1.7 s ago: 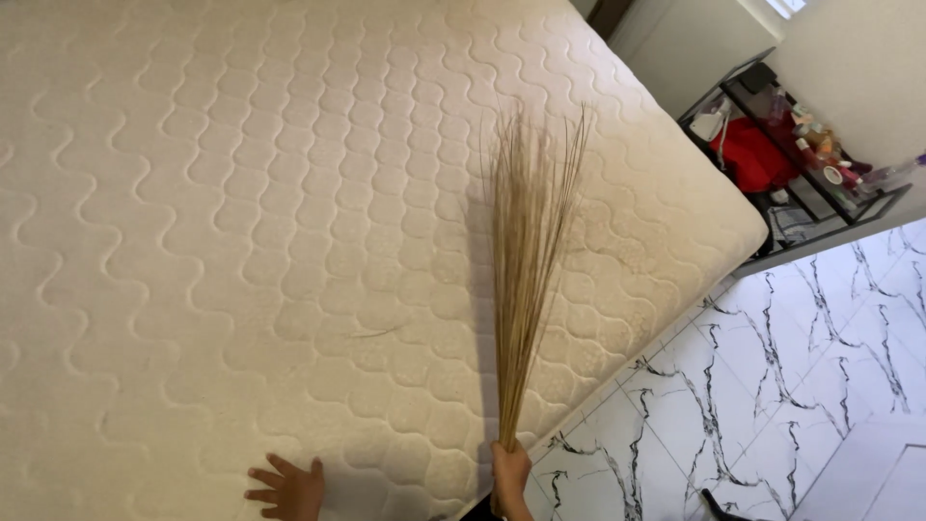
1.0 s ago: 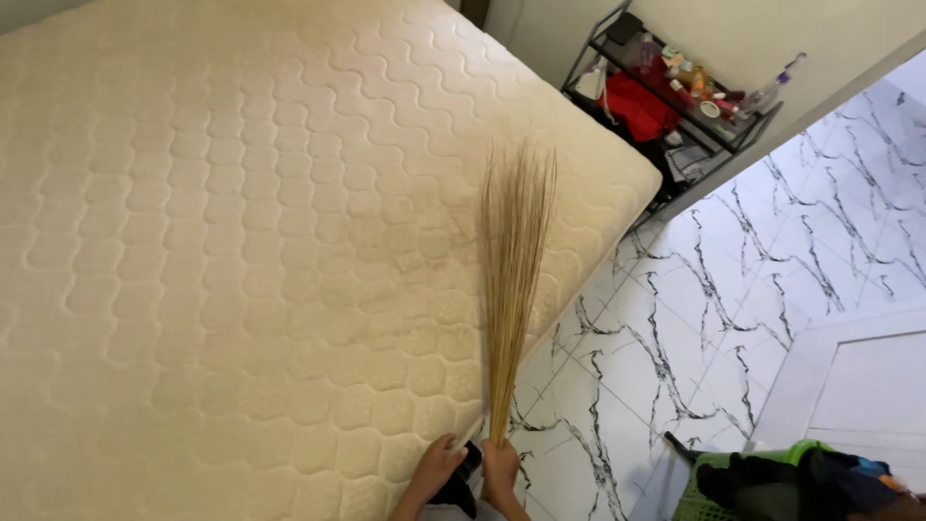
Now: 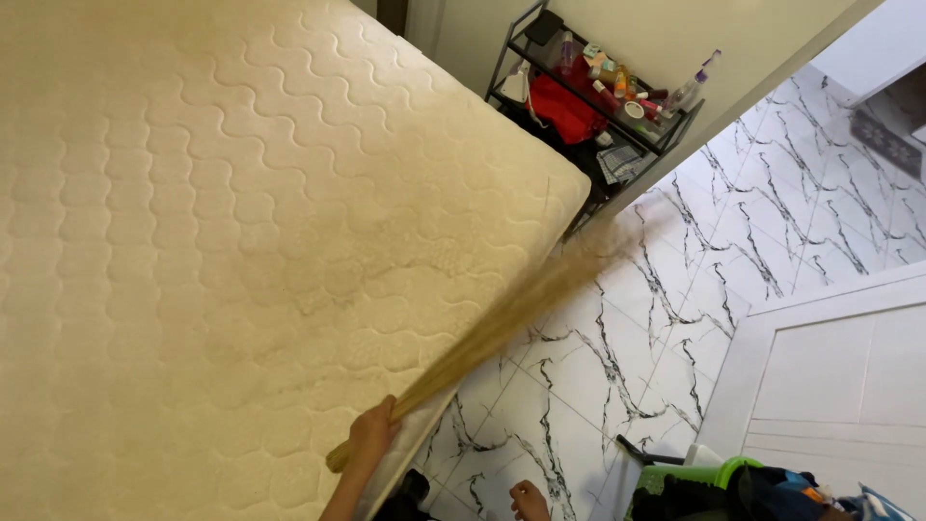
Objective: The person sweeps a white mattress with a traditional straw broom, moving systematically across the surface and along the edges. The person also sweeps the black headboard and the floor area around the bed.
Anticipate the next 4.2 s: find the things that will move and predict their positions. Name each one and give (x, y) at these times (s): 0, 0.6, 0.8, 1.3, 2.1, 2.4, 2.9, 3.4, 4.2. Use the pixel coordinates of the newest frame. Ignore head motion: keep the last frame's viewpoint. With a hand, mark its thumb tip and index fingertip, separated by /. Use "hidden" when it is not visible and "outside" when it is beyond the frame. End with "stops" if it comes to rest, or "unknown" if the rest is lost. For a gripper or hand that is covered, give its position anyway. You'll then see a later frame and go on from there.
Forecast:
straw broom: (492, 333) (484, 326) (437, 198) (481, 252) (528, 195) (393, 67) (436, 116) (282, 85) (125, 181)
left hand: (399, 420)/(393, 399) (399, 390)/(396, 373) (404, 329)/(394, 314) (444, 323)/(437, 311) (481, 279)/(480, 273) (473, 171)/(456, 168) (390, 273)/(343, 294) (399, 283)/(344, 302) (406, 286)/(351, 307)
right hand: (509, 487)/(511, 492) (506, 422)/(506, 427) (528, 398)/(528, 403) (543, 337)/(541, 341) (521, 264)/(521, 266) (475, 210)/(477, 208) (485, 177)/(494, 186) (385, 175)/(392, 175) (332, 177)/(341, 173)

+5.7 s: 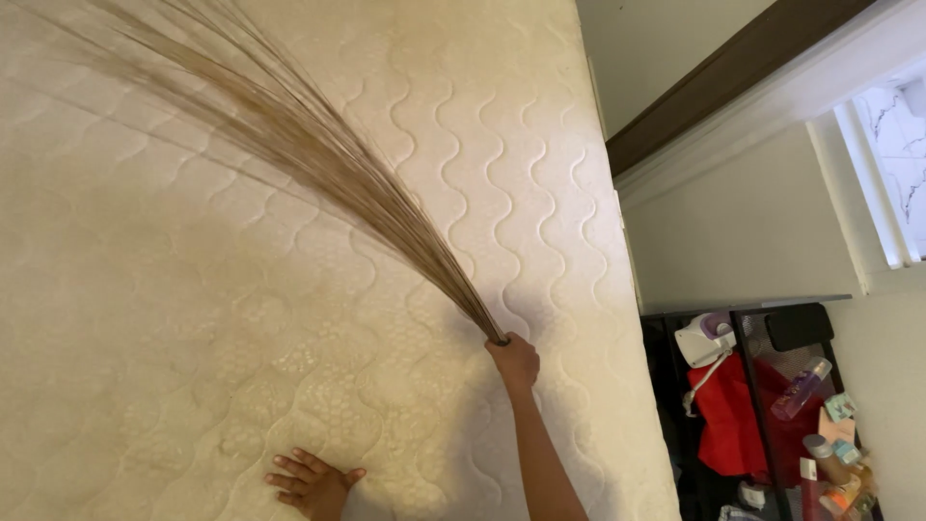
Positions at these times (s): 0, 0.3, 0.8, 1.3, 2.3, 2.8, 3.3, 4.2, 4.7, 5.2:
straw broom: (347, 181) (508, 214) (497, 281) (568, 334) (692, 405) (614, 513) outside outside (592, 390) (675, 279)
left hand: (363, 468)/(287, 446) (366, 466)/(291, 446) (364, 465)/(288, 441) (366, 463)/(287, 439) (351, 490)/(307, 448) outside/(308, 511) outside/(314, 503) outside/(309, 519) outside/(308, 520) outside
right hand: (487, 339)/(501, 345) (472, 340)/(472, 354) (491, 402)/(493, 411) (556, 443)/(554, 462) outside outside outside outside outside (533, 466)/(529, 475)

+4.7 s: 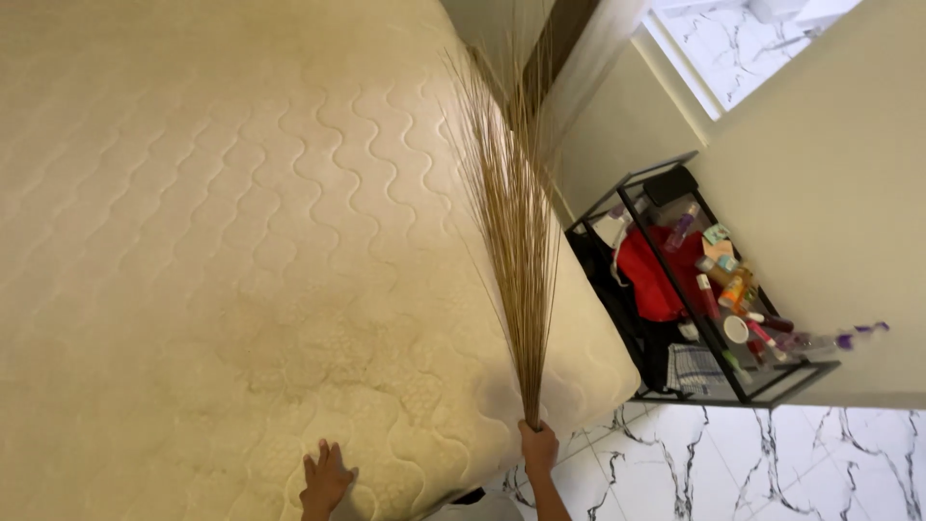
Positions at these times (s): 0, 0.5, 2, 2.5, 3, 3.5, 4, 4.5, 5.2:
straw broom: (521, 268) (545, 162) (289, 175) (205, 472) (396, 228) (367, 236) (330, 492) (404, 421) (422, 408)
left hand: (361, 468)/(337, 441) (369, 469)/(340, 443) (371, 457)/(336, 438) (366, 457)/(336, 438) (367, 458)/(335, 438) (373, 461)/(333, 439) (406, 484)/(366, 478) (466, 519)/(452, 514) (513, 493)/(498, 486)
right hand: (521, 421)/(525, 429) (492, 334)/(492, 342) (360, 301)/(363, 300) (373, 399)/(374, 390) (418, 359)/(424, 358) (462, 360)/(465, 357) (491, 453)/(491, 443) (508, 464)/(508, 457) (516, 453)/(517, 442)

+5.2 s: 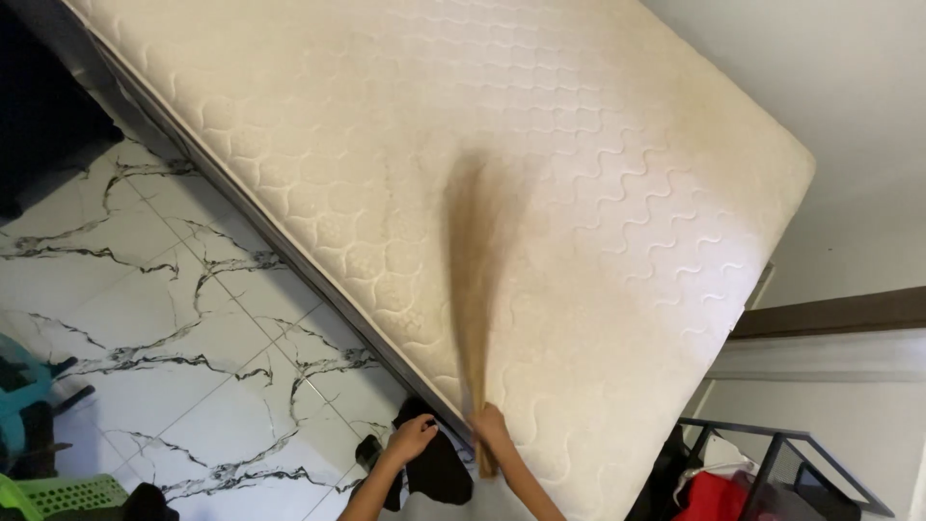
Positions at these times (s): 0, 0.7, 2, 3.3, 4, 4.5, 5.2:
straw broom: (473, 311) (591, 327) (640, 340) (437, 327) (382, 263) (481, 127) (516, 83)
left hand: (438, 425)/(433, 413) (453, 448)/(446, 438) (528, 508)/(519, 495) (448, 450)/(437, 440) (347, 404)/(339, 395) (364, 313)/(361, 307) (345, 268)/(343, 267)
right hand: (472, 414)/(479, 413) (529, 437)/(530, 440) (589, 499)/(590, 495) (507, 456)/(507, 448) (430, 369)/(435, 370) (403, 255)/(402, 264) (387, 180)/(385, 184)

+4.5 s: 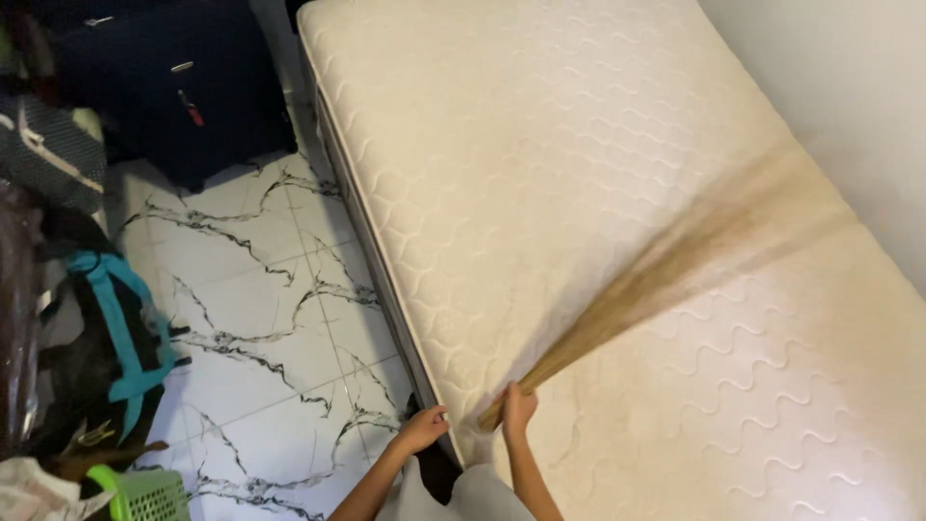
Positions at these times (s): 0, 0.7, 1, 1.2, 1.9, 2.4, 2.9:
straw broom: (637, 292) (693, 268) (451, 221) (539, 183) (387, 112) (361, 113) (516, 5)
left hand: (451, 422)/(449, 410) (448, 367)/(445, 360) (413, 319)/(413, 313) (375, 280)/(374, 277) (331, 227)/(331, 227) (343, 175)/(342, 176) (343, 117)/(346, 117)
right hand: (511, 385)/(507, 392) (523, 307)/(520, 310) (451, 325)/(453, 327) (467, 282)/(467, 285) (392, 227)/(396, 226) (394, 207)/(402, 212) (447, 140)/(451, 141)

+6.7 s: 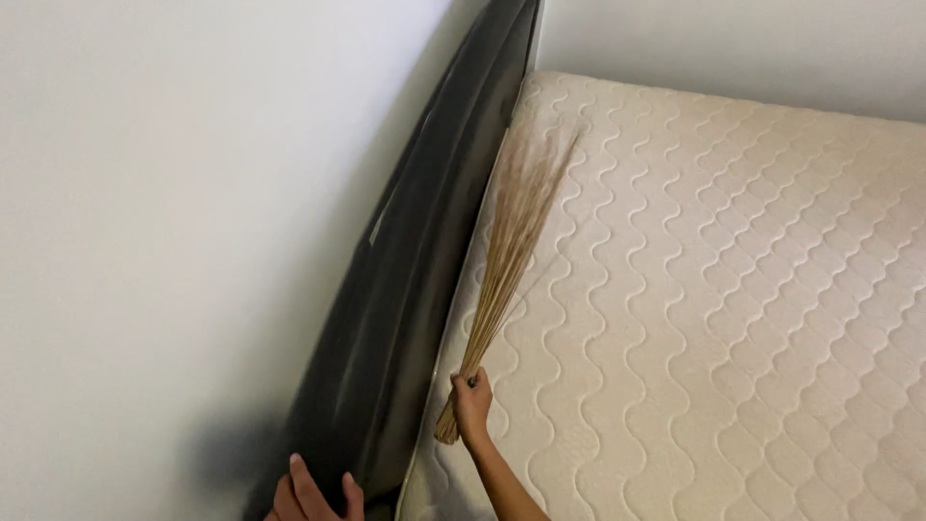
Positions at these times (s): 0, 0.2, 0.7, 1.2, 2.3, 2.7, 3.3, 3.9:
straw broom: (502, 275) (540, 255) (470, 333) (426, 370) outside (481, 515) (604, 420) (589, 303)
left hand: (342, 478)/(293, 463) (342, 474)/(295, 457) (339, 481)/(290, 461) outside/(282, 494) outside/(291, 489) outside/(292, 487) outside/(289, 498) (260, 491)/(226, 491)
right hand: (455, 374)/(460, 374) (436, 394)/(450, 381) (417, 459)/(421, 444) outside/(378, 497) outside outside outside (518, 434)/(525, 416)

